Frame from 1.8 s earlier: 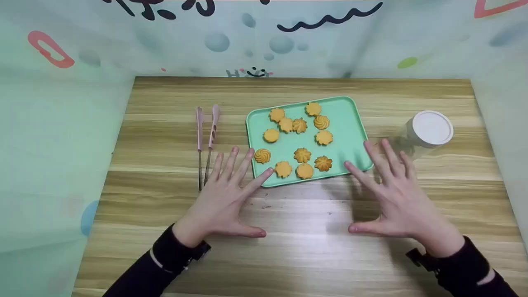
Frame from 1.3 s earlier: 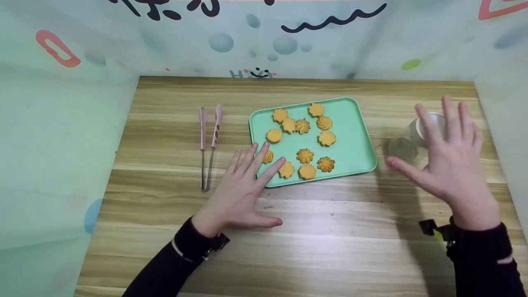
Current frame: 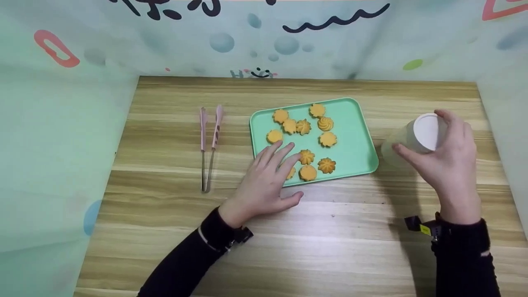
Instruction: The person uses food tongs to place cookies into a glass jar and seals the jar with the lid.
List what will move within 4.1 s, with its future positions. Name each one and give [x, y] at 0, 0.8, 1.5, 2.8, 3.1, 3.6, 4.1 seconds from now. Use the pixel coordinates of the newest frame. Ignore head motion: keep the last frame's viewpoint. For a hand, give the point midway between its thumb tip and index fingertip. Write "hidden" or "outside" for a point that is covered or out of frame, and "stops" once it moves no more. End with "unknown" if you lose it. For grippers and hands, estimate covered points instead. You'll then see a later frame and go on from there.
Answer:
clear glass jar: [404, 146] [323, 167] [315, 173] [307, 166] [307, 166] [309, 174] [311, 183]
round white jar lid: [429, 133] [344, 164] [331, 173] [328, 165] [329, 165] [330, 171] [333, 182]
left hand: [300, 168] [330, 165] [327, 167] [315, 156] [315, 158] [320, 169] [319, 179]
right hand: [415, 124] [331, 154] [320, 162] [316, 155] [317, 155] [319, 166] [323, 179]

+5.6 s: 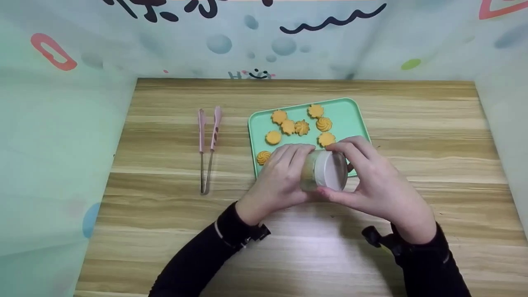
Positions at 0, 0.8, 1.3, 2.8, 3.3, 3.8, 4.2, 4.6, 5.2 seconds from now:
clear glass jar: [310, 172] [312, 179] [314, 174] [314, 177] [314, 176] [315, 179] stops
round white jar lid: [332, 172] [336, 181] [335, 173] [338, 177] [338, 174] [341, 181] [341, 182] [339, 182] [344, 185]
left hand: [319, 164] [319, 171] [320, 168] [319, 169] [319, 169] [318, 170] [319, 171] [319, 172] [321, 176]
right hand: [322, 165] [328, 181] [333, 160] [330, 173] [329, 169] [330, 176] [330, 177] [331, 179] [336, 182]

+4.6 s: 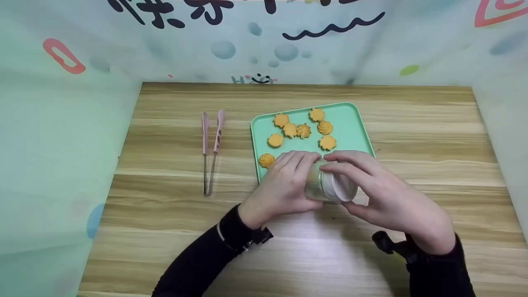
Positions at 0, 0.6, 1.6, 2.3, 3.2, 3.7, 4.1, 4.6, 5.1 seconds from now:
clear glass jar: [317, 181] [316, 184] [323, 183] [325, 185] [329, 198] [327, 201] stops
round white jar lid: [341, 183] [345, 186] [402, 149] stops
left hand: [321, 174] [322, 177] [322, 179] [324, 181] [334, 196] [334, 200] [330, 200] [295, 152] [217, 118]
right hand: [333, 180] [337, 183] [401, 145] [396, 145] [391, 136] stops

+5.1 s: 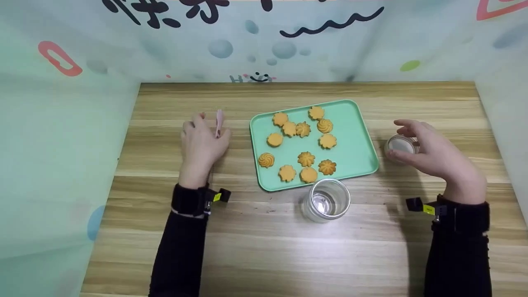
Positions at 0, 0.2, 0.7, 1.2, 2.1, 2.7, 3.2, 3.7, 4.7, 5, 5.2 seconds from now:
pink-tipped food tongs: [212, 144] [211, 147] [209, 148] [215, 130] [296, 135] [324, 135] [341, 147] [348, 163] [396, 151] [393, 157] [389, 162]
left hand: [215, 118] [211, 125] [209, 131] [213, 109] [273, 117] [278, 119] [293, 135] [306, 150] [316, 185] [321, 200] [322, 197]
right hand: [390, 132] [390, 131] [388, 132] [388, 131] [332, 143] [345, 140] [363, 147] [335, 158] [385, 145] [385, 151] [383, 158]

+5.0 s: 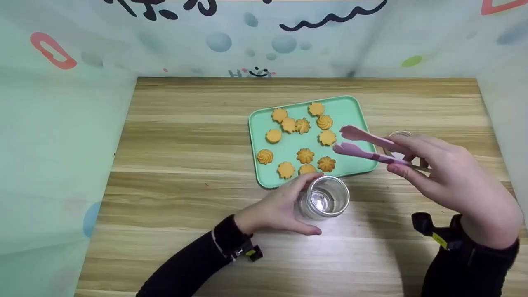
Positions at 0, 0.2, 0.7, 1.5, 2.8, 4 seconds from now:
pink-tipped food tongs: [394, 155] [391, 160] [394, 166] [399, 156] [365, 146] [370, 140]
right hand: [386, 148] [383, 155] [383, 163] [390, 149] [354, 141] [359, 134]

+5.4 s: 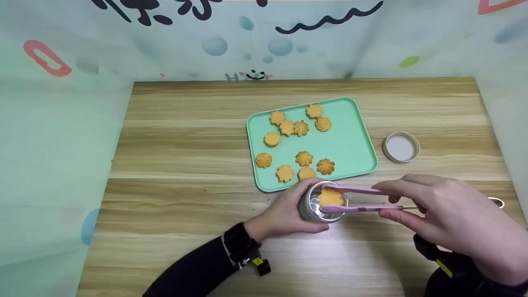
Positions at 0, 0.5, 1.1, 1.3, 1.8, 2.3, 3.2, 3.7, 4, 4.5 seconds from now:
pink-tipped food tongs: [401, 202] [397, 205] [394, 207] [395, 207] [402, 204] [403, 182] [371, 170] [381, 154] stops
flat flower-shaped cookie: [331, 198] [328, 202] [326, 200] [323, 201] [317, 208] stops
ridged star-shaped cookie: [326, 167] [326, 167] [326, 167] [326, 167] [326, 167] [326, 167] [325, 165] [332, 148] stops
right hand: [376, 198] [370, 201] [373, 204] [374, 203] [379, 200] [388, 177] [360, 167] [368, 152] [372, 150] [374, 149]

